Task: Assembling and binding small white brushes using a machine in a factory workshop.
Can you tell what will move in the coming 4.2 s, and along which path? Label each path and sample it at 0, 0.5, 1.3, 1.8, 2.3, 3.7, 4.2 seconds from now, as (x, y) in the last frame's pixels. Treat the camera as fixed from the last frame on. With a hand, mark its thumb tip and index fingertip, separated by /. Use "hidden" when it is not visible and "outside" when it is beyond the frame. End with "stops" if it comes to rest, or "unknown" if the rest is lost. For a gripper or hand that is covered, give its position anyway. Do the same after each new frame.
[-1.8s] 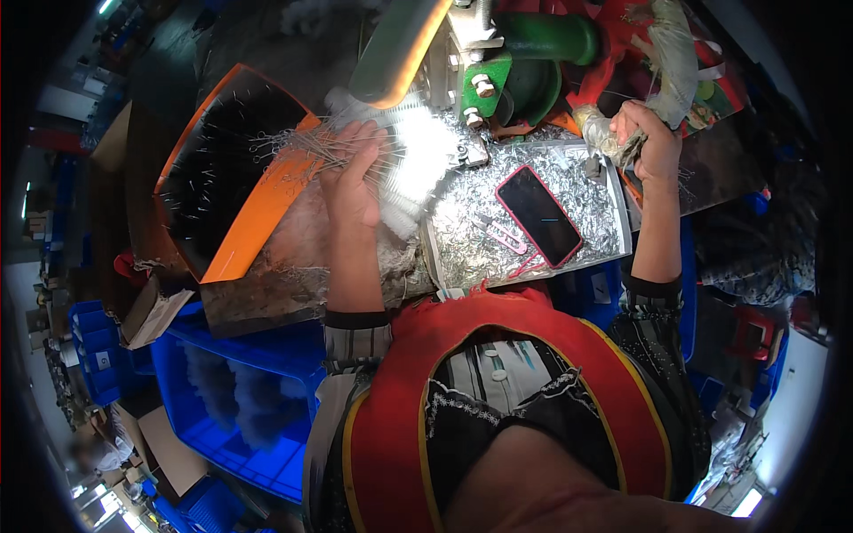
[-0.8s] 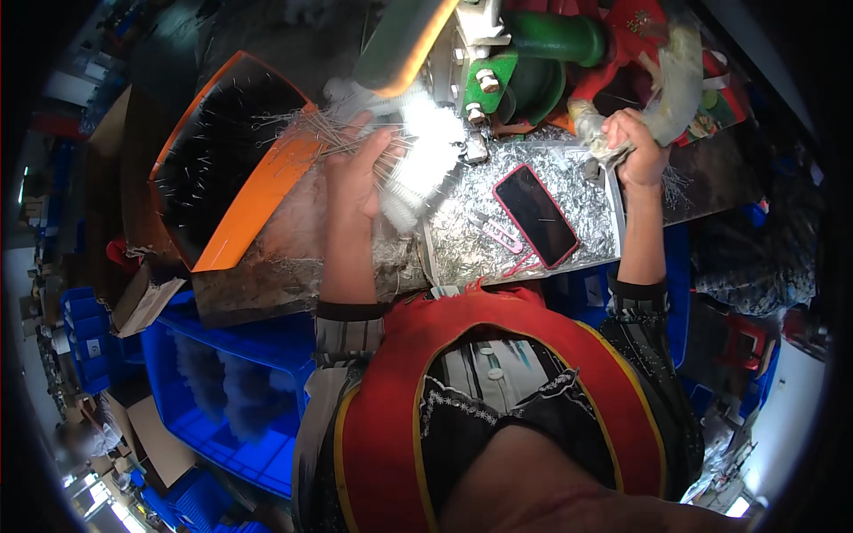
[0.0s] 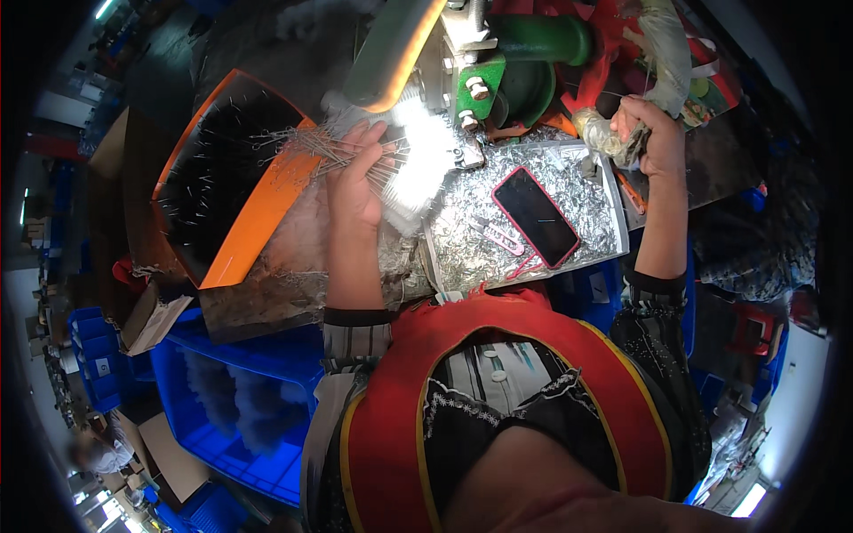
left hand: (377, 148)/(366, 125) (376, 147)/(365, 125) (367, 138)/(356, 120) (360, 132)/(348, 119) (361, 137)/(358, 127) (360, 130)/(356, 122) (358, 130)/(350, 123)
right hand: (629, 95)/(637, 120) (615, 112)/(615, 129) (606, 116)/(606, 131) (637, 81)/(649, 111) (625, 106)/(630, 127) (604, 124)/(606, 122) (609, 111)/(609, 124)

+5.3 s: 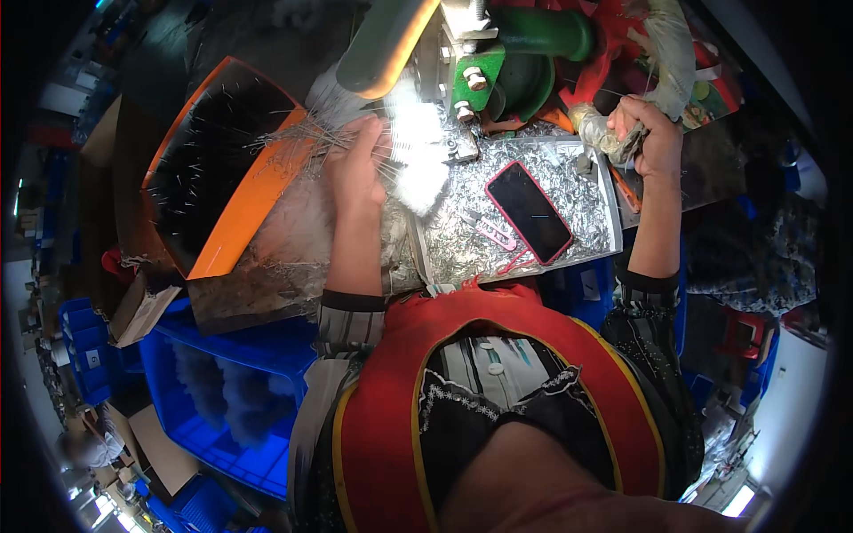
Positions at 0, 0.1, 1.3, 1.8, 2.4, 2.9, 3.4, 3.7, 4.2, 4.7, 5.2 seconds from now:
bunch of white wire-stem brushes: (376, 140) (376, 135) (373, 139) (372, 138) (372, 132) (374, 123) (365, 97) (358, 106) stops
red handwheel with cloth-wrapped rim and handle: (632, 72) (637, 75) (632, 77) (631, 74) (629, 73) (632, 73) (619, 57) (639, 67) stops
left hand: (375, 123)/(370, 119) (371, 120)/(366, 117) (375, 123)/(371, 115) (371, 122)/(367, 113) (375, 115)/(367, 105) (370, 102)/(361, 93) (366, 95)/(357, 90) (378, 97)/(370, 88) (391, 104)/(400, 109) stops
right hand: (630, 96)/(638, 125) (637, 89)/(646, 121) (640, 80)/(652, 110) (623, 100)/(625, 118) (605, 113)/(601, 127) (641, 75)/(656, 106) (609, 117)/(600, 105) (630, 94)/(635, 110) (630, 99)/(641, 119) stops

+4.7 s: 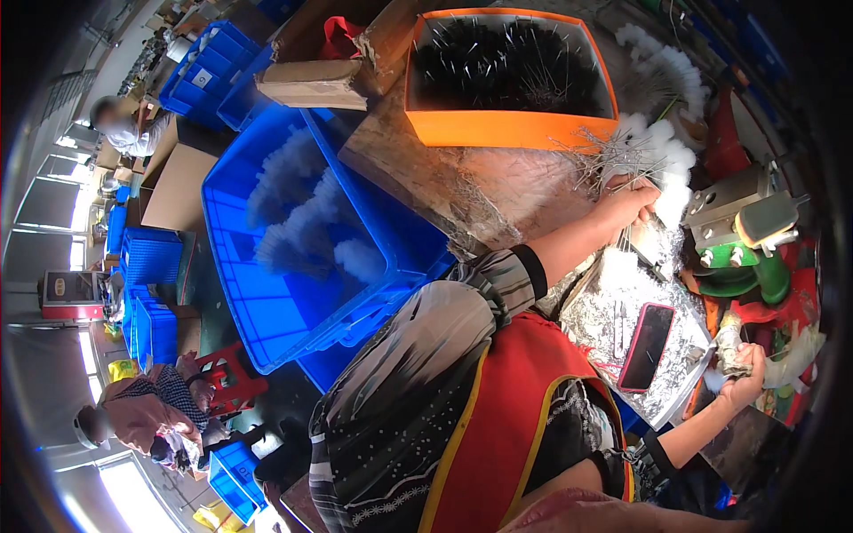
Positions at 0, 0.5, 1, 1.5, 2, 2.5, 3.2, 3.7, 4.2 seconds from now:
left hand: (655, 192)/(654, 199) (656, 191)/(656, 198) (641, 189)/(641, 196) (644, 190)/(645, 190) (646, 188)/(646, 189) (640, 158)/(642, 159) (655, 209)/(653, 211) (653, 195)/(653, 198) (646, 192)/(641, 182)
right hand: (755, 347)/(749, 366) (755, 350)/(749, 367) (759, 348)/(756, 346) (759, 352)/(746, 368) (747, 343)/(740, 349) (675, 318)/(677, 307) (675, 257)/(665, 251) (696, 321)/(688, 314) (726, 343)/(737, 328)

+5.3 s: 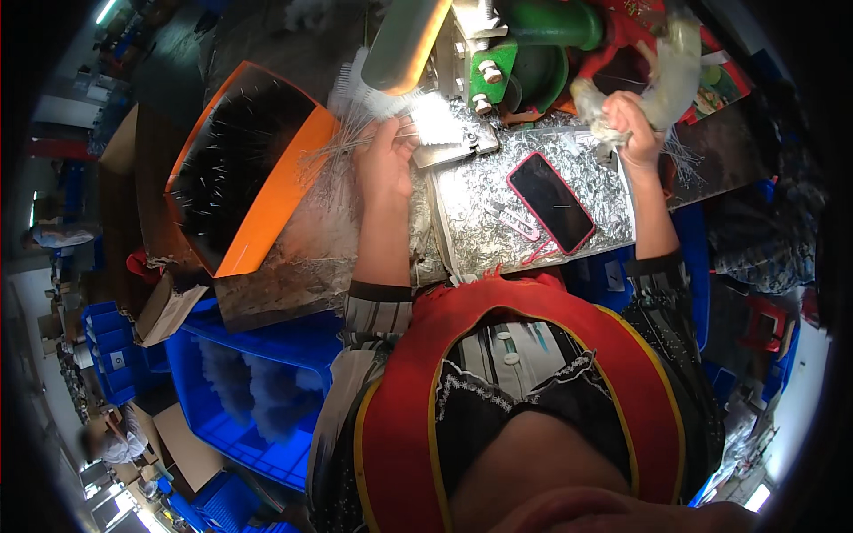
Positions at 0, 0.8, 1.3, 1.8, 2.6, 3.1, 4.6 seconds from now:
bunch of white wire-stem brushes: (380, 113) (384, 107) (378, 108) (373, 103) (367, 99) (372, 116) (361, 182)
left hand: (394, 123)/(387, 118) (394, 114)/(391, 108) (388, 110)/(384, 104) (389, 103)/(386, 99) (381, 100)/(379, 96) (425, 187)/(403, 158) (369, 228)/(323, 206)
right hand: (625, 100)/(628, 121) (617, 102)/(618, 121) (649, 65)/(665, 99) (626, 102)/(633, 126) (624, 100)/(624, 119) (583, 142)/(578, 141) (412, 168)/(404, 156)

